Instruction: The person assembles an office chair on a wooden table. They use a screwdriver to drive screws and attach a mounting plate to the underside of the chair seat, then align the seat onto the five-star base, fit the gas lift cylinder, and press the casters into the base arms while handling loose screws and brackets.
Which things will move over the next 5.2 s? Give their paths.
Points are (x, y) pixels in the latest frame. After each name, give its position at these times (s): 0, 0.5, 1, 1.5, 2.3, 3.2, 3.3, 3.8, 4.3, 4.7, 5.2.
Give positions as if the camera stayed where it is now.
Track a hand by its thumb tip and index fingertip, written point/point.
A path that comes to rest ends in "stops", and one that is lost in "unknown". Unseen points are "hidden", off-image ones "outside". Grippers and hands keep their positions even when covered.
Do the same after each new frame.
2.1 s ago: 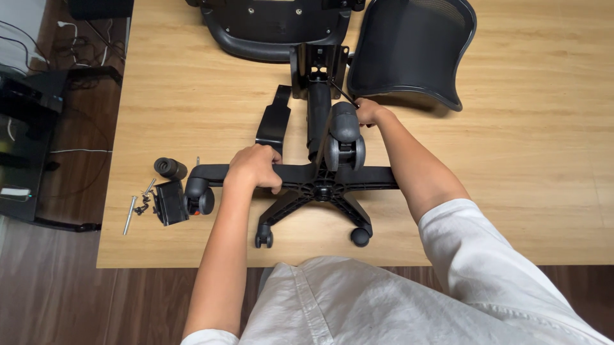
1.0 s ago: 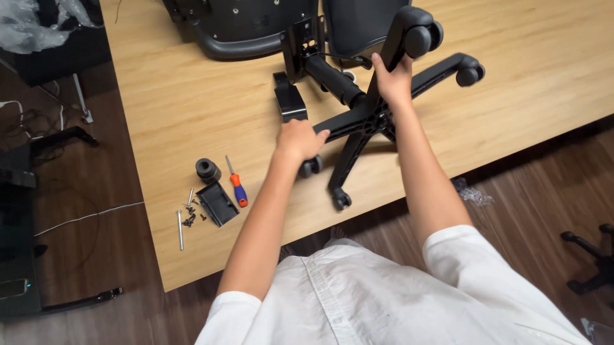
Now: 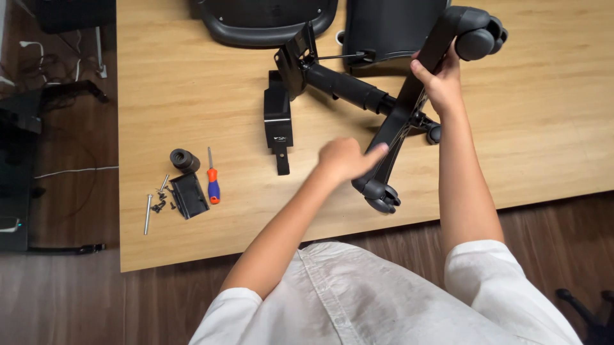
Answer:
five-star chair base with gas lift and mounting plate: (398, 109) (397, 116) (414, 114) (397, 112) (407, 116) (407, 116) (407, 116) (407, 116) (418, 123) (415, 116) (412, 117)
bent black backrest bracket: (277, 117) (274, 112) (258, 106) (248, 117) (235, 85) (241, 79) (239, 76) (236, 15) (250, 11) stops
left hand: (385, 150)/(351, 164) (291, 123)/(266, 121) (270, 115)/(257, 117) (263, 123)/(234, 125) (241, 97)/(243, 91) (244, 76)/(253, 71) (242, 67)/(253, 57) (270, 25)/outside (280, 20)/outside (281, 21)/outside (280, 21)/(275, 1)
right hand: (412, 63)/(427, 42) (407, 68)/(422, 58) (426, 70)/(434, 63) (376, 98)/(416, 85) (256, 137)/(270, 92) (290, 121)/(292, 121) (290, 120)/(293, 120) (329, 80)/(331, 71) (360, 125)/(369, 106) (344, 123)/(360, 95) (341, 113)/(353, 87)

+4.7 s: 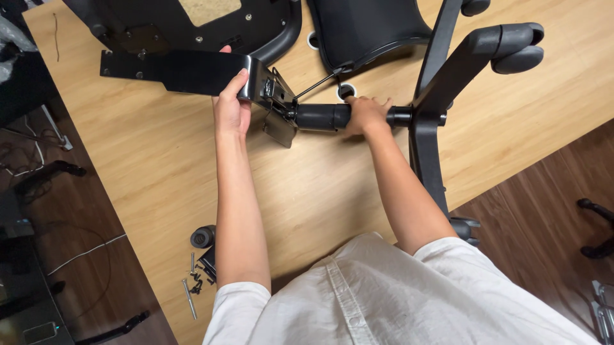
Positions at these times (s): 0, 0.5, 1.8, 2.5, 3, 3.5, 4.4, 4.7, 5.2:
right hand: (342, 141)/(346, 104) (336, 134)/(338, 100) (331, 141)/(336, 103) (331, 136)/(330, 104) (373, 138)/(368, 102) (370, 140)/(365, 100) (276, 103)/(267, 69) (260, 55)/(251, 69) (242, 55)/(246, 73)

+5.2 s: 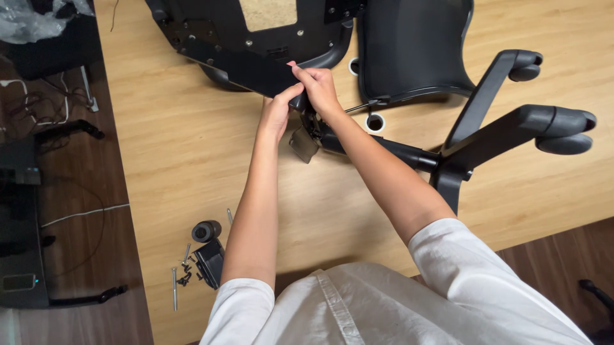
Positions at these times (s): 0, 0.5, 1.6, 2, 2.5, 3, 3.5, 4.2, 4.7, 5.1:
five-star chair base with gas lift and mounting plate: (443, 166) (443, 166) (443, 166) (419, 160) (411, 169) (405, 163) stops
bent black backrest bracket: (264, 76) (264, 75) (248, 80) (218, 126) (202, 159) (193, 154) (198, 154) (204, 152) (210, 157) (220, 141)
short silver pin with clip: (186, 253) (186, 253) (186, 253) (186, 253) (186, 253) hidden hidden (189, 215) (200, 216) (215, 207)
left hand: (300, 84)/(292, 62) (300, 90)/(294, 79) (289, 152)/(289, 142) (273, 181)/(272, 172) (273, 197)/(263, 187) (189, 229)/(185, 227) (198, 222)/(194, 221) (181, 209)/(184, 209) (190, 211)/(197, 210) (204, 200)/(210, 199)
right hand: (295, 68)/(294, 85) (293, 63)/(300, 83) (279, 71)/(279, 86) (243, 108)/(256, 125) (225, 139)/(241, 154) (217, 133)/(230, 150) (223, 136)/(238, 154) (229, 134)/(245, 152) (231, 134)/(241, 151) (230, 115)/(244, 130)

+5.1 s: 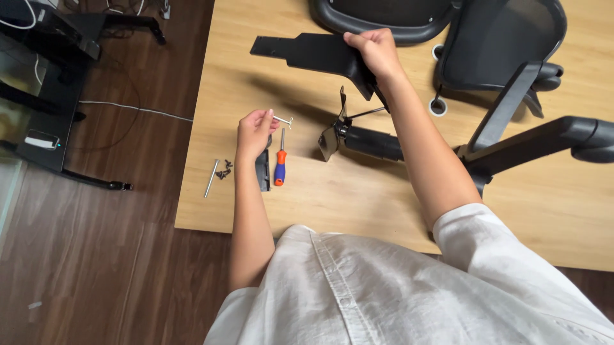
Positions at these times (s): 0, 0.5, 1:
bent black backrest bracket: (326, 55) (309, 56) (304, 67)
short silver pin with clip: (282, 120) (286, 87) (287, 78)
left hand: (271, 111)/(274, 116) (276, 89)/(279, 90) (277, 81)/(281, 84)
right hand: (348, 34)/(353, 54) (320, 39)/(334, 53) (316, 52)/(325, 64)

